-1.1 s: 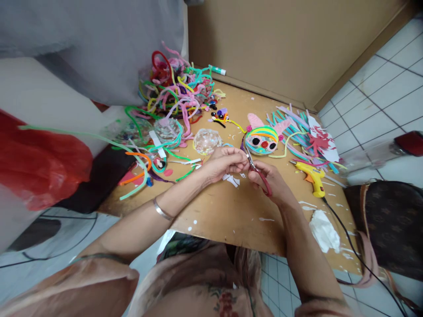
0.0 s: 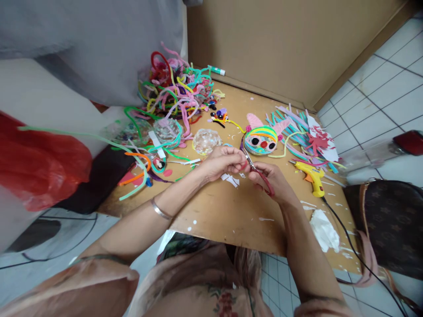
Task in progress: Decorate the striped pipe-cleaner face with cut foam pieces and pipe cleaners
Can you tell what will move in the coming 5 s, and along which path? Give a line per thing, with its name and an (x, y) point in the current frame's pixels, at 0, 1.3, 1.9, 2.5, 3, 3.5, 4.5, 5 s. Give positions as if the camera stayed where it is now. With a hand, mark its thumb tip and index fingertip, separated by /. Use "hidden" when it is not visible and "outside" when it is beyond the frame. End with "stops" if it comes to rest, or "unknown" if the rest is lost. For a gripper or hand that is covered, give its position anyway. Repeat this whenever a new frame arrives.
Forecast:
red-handled scissors: (257, 171) (257, 169) (256, 170) (256, 170) (255, 169) (256, 170) (256, 171) (267, 165)
small white foam piece: (246, 157) (246, 154) (246, 156) (247, 156) (246, 155) (247, 155) (246, 157) (251, 167)
left hand: (246, 161)/(243, 162) (247, 154)/(243, 159) (249, 157)/(244, 160) (247, 158)/(244, 161) (247, 158)/(244, 160) (249, 158)/(243, 160) (247, 159)/(242, 160) (254, 171)/(248, 172)
right hand: (245, 175)/(247, 178) (245, 172)/(248, 174) (245, 172)/(248, 177) (245, 170)/(247, 176) (244, 171)/(246, 175) (244, 173)/(246, 176) (242, 176)/(246, 176) (249, 168)/(258, 158)

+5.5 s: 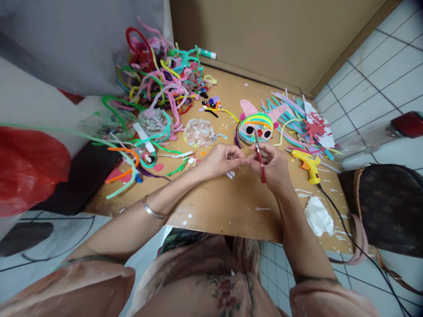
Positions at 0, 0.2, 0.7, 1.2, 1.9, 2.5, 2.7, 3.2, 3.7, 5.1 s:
red-handled scissors: (260, 157) (272, 149) (271, 149) (267, 150) (255, 160) (254, 161) stops
small white foam piece: (247, 159) (252, 154) (249, 153) (247, 152) (240, 144) (239, 146) stops
left hand: (248, 163)/(243, 164) (249, 157)/(243, 156) (255, 157)/(246, 158) (251, 154)/(243, 155) (244, 146)/(237, 150) (243, 149)/(237, 151) (241, 150)/(235, 151) (240, 149)/(236, 151) (240, 150)/(236, 151) (239, 154)/(235, 153)
right hand: (243, 162)/(251, 151) (254, 154)/(261, 146) (251, 151)/(260, 147) (251, 151)/(255, 147) (245, 163)/(241, 167) (243, 164)/(241, 169) (242, 166)/(240, 168) (239, 167)/(242, 169) (239, 167)/(240, 168) (240, 169)/(243, 171)

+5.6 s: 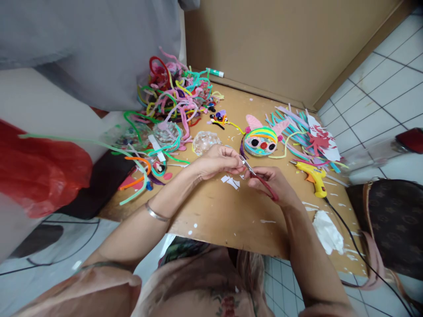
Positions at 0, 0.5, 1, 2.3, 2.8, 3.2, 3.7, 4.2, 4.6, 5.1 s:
red-handled scissors: (256, 175) (256, 176) (256, 176) (236, 189) stops
small white foam piece: (243, 160) (242, 161) (242, 162) (246, 154) (254, 169) (253, 170) (252, 168) (252, 165) (252, 167) (250, 170)
left hand: (243, 167)/(239, 166) (244, 169)/(239, 167) (245, 169)/(239, 167) (251, 158)/(243, 159) (259, 173)/(250, 174) (255, 170)/(249, 172) (253, 172)/(248, 172) (254, 167)/(247, 169) (255, 165)/(249, 167) (256, 176)/(247, 175)
right hand: (243, 185)/(248, 185) (245, 184)/(247, 185) (243, 187)/(246, 185) (244, 175)/(239, 177) (255, 166)/(254, 172) (255, 166)/(254, 172) (256, 165)/(254, 171) (253, 166)/(252, 171) (252, 169)/(252, 174) (249, 174)/(249, 178)

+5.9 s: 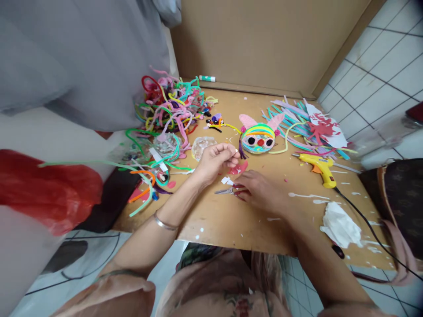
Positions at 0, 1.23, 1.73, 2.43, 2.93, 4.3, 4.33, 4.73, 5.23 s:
red-handled scissors: (234, 190) (249, 166) (247, 169) stops
right hand: (240, 189)/(235, 190) (240, 170)/(235, 164) (236, 173)/(233, 168) (235, 174)/(234, 170) (235, 174)/(234, 171) stops

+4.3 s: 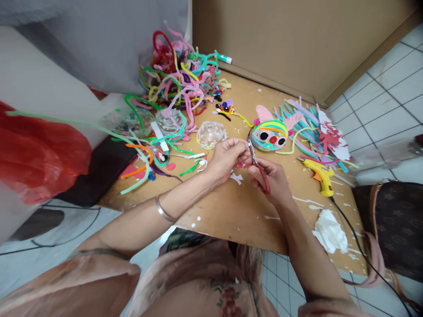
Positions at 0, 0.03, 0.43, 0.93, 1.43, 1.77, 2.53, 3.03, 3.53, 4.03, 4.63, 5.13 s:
red-handled scissors: (257, 166) (257, 166) (257, 165) (257, 166) (257, 166) (256, 166) (256, 166) (256, 165) (241, 171) (240, 181) stops
small white foam piece: (249, 144) (249, 144) (249, 144) (249, 145) (250, 145) (249, 145) (249, 145) (250, 145) (240, 132) (255, 152) (261, 158) (258, 158)
left hand: (251, 145)/(247, 150) (251, 145)/(247, 150) (250, 145)/(247, 149) (248, 146)/(248, 150) (252, 145)/(248, 150) (250, 145)/(247, 150) (250, 147)/(247, 150) (251, 146)/(247, 150) (241, 131)/(238, 135) (258, 153)/(254, 156) (258, 157)/(257, 160) (257, 155)/(257, 160)
right hand: (246, 169)/(244, 166) (246, 169)/(244, 166) (248, 166)/(244, 165) (244, 168)/(244, 167) (244, 168)/(245, 168) (246, 167)/(245, 168) (243, 170)/(244, 169) (244, 169)/(245, 170) (242, 178)/(241, 172) (265, 155)/(261, 158) (265, 156)/(259, 162) (267, 155)/(259, 163)

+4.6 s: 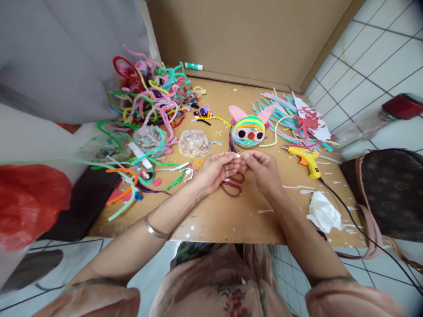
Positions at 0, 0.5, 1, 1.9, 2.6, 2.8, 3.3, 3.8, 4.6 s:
left hand: (237, 155)/(237, 158) (236, 153)/(237, 158) (240, 155)/(234, 160) (239, 153)/(233, 157) (240, 165)/(239, 168) (237, 169)/(238, 172) (241, 156)/(235, 161) (244, 156)/(238, 161) (247, 164)/(242, 160)
right hand: (242, 153)/(240, 160) (243, 152)/(240, 160) (239, 157)/(239, 160) (244, 163)/(244, 165) (242, 167)/(243, 172) (241, 170)/(242, 174) (244, 158)/(242, 161) (241, 158)/(242, 164) (243, 161)/(242, 168)

